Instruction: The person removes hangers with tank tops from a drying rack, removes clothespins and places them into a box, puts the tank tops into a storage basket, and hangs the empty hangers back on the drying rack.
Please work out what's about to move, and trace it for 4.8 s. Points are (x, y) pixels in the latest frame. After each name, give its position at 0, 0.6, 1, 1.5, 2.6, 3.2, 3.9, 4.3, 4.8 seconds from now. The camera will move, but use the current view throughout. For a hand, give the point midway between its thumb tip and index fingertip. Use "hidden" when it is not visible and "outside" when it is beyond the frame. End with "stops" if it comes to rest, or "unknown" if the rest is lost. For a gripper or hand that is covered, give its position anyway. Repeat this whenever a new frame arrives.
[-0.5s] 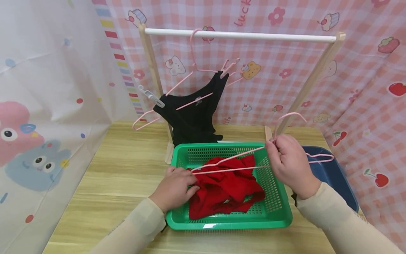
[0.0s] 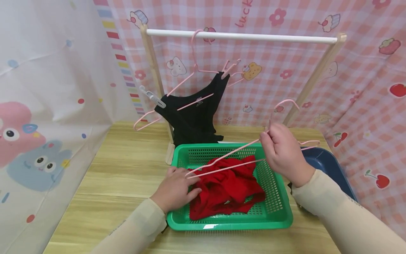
empty pink hanger: (265, 138) (256, 124) (244, 116) (256, 88) (290, 65) (296, 64) (298, 65) (297, 69) (293, 78)
right hand: (262, 138) (252, 122) (241, 114) (250, 88) (280, 64) (287, 63) (288, 64) (287, 68) (282, 77)

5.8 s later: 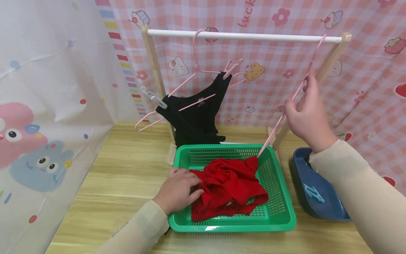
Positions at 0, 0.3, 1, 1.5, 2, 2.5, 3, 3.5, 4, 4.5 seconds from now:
left hand: (202, 185) (201, 185) (202, 185) (202, 185) (202, 184) (187, 169) (173, 153) (173, 151) (175, 154) (180, 161)
right hand: (293, 86) (284, 101) (272, 154) (264, 174) stops

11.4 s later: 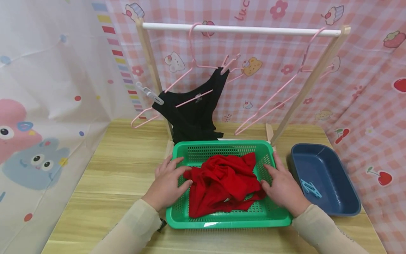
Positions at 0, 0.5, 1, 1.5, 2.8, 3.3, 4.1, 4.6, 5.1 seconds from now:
pink hanger with clothespins: (194, 66) (194, 66) (194, 66) (194, 66) (197, 66) (198, 63) (167, 66) (170, 103) (189, 138)
black tank top: (193, 112) (193, 112) (193, 112) (193, 112) (194, 114) (194, 113) (186, 112) (191, 130) (196, 146)
left hand: (191, 172) (192, 173) (191, 172) (169, 144) (159, 117) (156, 113) (135, 128) (134, 152) (140, 170)
right hand: (259, 170) (259, 170) (250, 169) stops

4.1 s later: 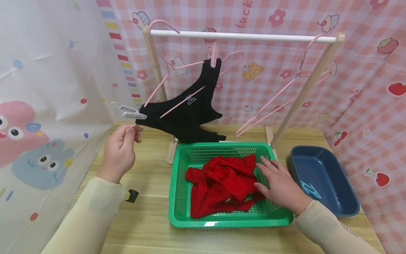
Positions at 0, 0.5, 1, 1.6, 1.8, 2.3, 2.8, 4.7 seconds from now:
pink hanger with clothespins: (171, 70) (173, 105) (191, 140) (206, 161) (212, 162) (224, 162) (227, 169) (225, 165)
black tank top: (188, 114) (193, 132) (198, 148) (194, 152) (196, 152) (199, 153) (202, 155) (213, 154)
left hand: (140, 129) (138, 152) (144, 170) (154, 177) (159, 178) (170, 177) (173, 178) (172, 181)

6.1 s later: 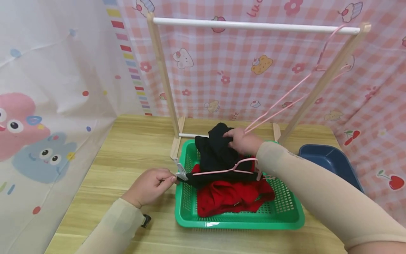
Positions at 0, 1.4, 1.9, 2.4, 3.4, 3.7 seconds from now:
black tank top: (219, 157) (223, 165) (223, 164) (222, 164) (223, 167) (222, 167)
right hand: (223, 141) (224, 144) (223, 147) (222, 142) (228, 159) (229, 160)

